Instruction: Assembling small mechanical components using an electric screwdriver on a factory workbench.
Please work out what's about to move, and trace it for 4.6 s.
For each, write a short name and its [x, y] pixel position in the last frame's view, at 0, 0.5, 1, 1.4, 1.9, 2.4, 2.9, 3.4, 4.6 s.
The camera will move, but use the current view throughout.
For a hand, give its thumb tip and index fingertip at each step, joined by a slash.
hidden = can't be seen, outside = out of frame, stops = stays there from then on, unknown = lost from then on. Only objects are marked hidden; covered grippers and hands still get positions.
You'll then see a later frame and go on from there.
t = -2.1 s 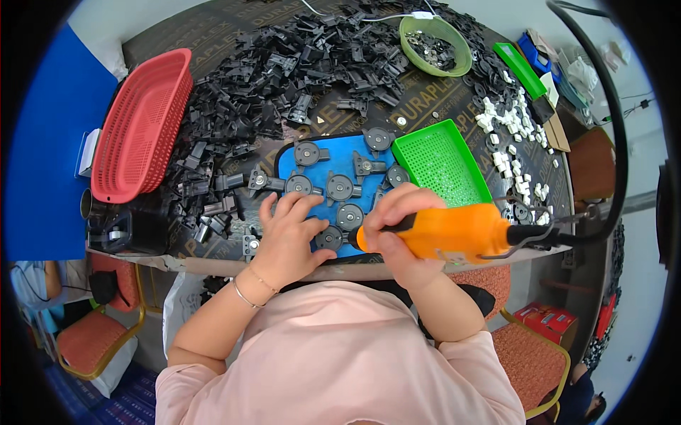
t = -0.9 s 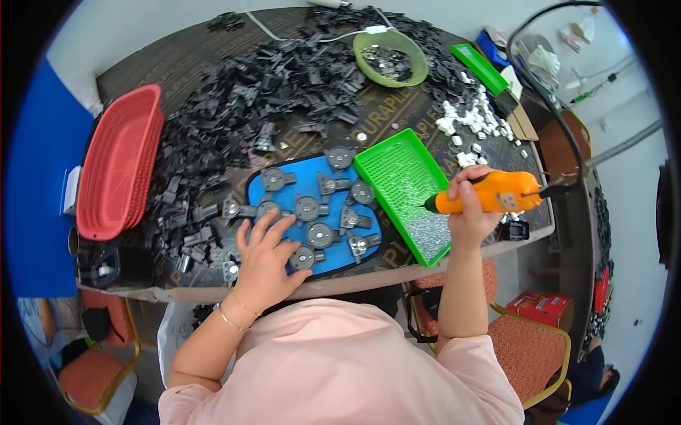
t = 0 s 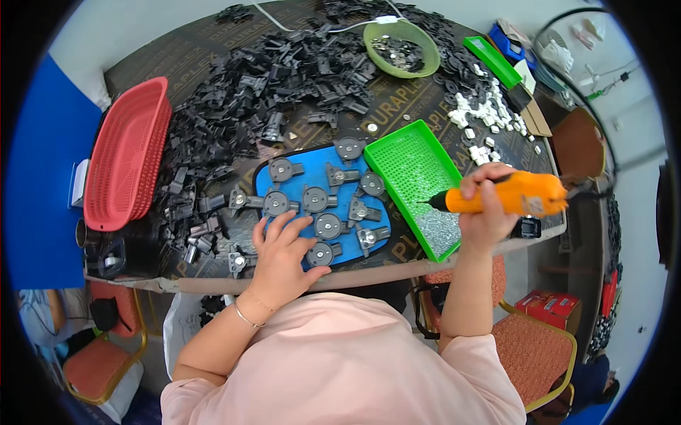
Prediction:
orange electric screwdriver: [505, 195] [396, 232] [382, 232] [368, 233] [497, 192] [488, 189] [512, 207] [406, 246] [488, 180]
right hand: [479, 182]/[490, 172] [325, 248]/[338, 227] [314, 251]/[326, 232] [312, 259]/[316, 240] [465, 183]/[475, 174] [454, 183]/[464, 175] [487, 200]/[493, 183] [330, 269]/[342, 244] [446, 171]/[472, 144]

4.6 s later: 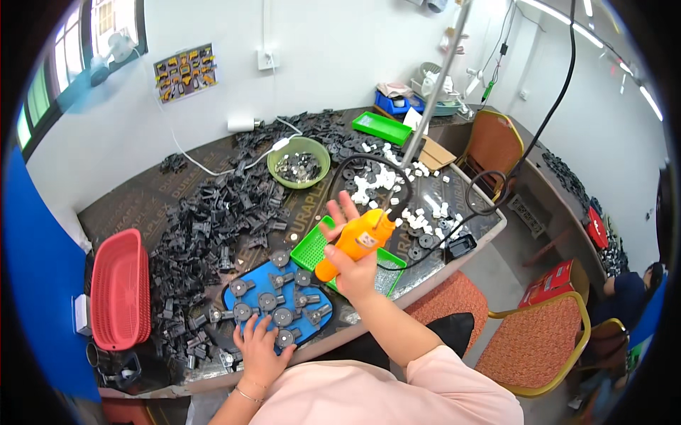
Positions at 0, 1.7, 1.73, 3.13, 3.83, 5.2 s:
orange electric screwdriver: [356, 241] [365, 227] [369, 224] [367, 222] [300, 254] [301, 258]
left hand: [292, 350]/[278, 334] [332, 284]/[322, 256] [321, 284]/[312, 258] [245, 332]/[234, 315] [276, 314]/[269, 292] [276, 313]/[270, 296]
right hand: [324, 250]/[334, 226] [355, 225]/[344, 217] [364, 220]/[351, 213] [346, 220]/[354, 211] [272, 265]/[277, 249] [274, 266]/[280, 251]

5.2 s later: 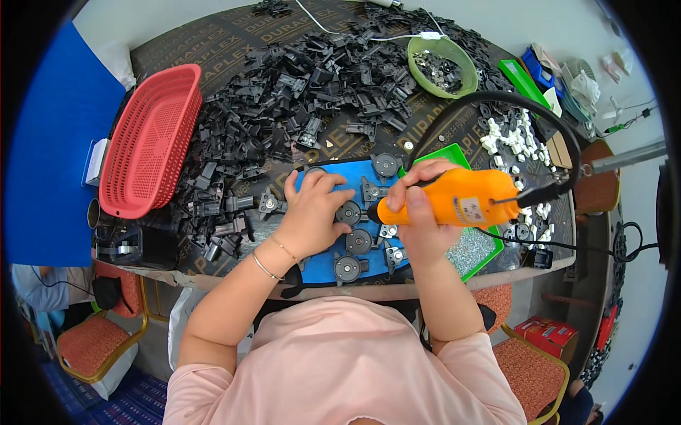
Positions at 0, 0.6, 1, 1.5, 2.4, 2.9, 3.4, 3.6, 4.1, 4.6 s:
orange electric screwdriver: [452, 200] [434, 192] [449, 194] [519, 183] [517, 187] [441, 192] [421, 186] [455, 183] [509, 174] [503, 170]
right hand: [407, 188]/[426, 173] [385, 186]/[399, 172] [417, 198]/[419, 175] [497, 163]/[509, 152] [490, 168]/[503, 161] [381, 184]/[398, 168] [362, 184]/[379, 168] [404, 178]/[418, 158] [486, 157]/[498, 148] [481, 154]/[493, 149]

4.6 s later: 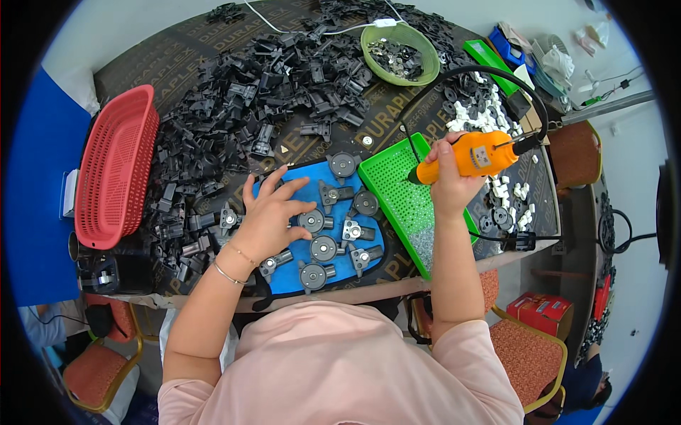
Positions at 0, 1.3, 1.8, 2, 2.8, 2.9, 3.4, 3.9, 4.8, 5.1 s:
orange electric screwdriver: [468, 157] [383, 209] [459, 194] [497, 183] [508, 166] [503, 166] [496, 170] [529, 164] [528, 184] [501, 180]
left hand: [304, 243]/[313, 211] [306, 239]/[315, 209] [305, 239]/[315, 210] [305, 239]/[313, 209] [313, 207]/[312, 181] [310, 200]/[309, 174] [352, 146]/[357, 129] [365, 107]/[359, 108] [300, 153]/[307, 140] [240, 225]/[244, 202]
right hand: [443, 142]/[456, 136] [317, 210]/[328, 194] [426, 188]/[427, 156] [473, 163]/[487, 148] [489, 151]/[502, 142] [484, 154]/[500, 140] [460, 174]/[483, 156] [499, 163]/[511, 147] [513, 164]/[524, 152] [476, 164]/[490, 154]

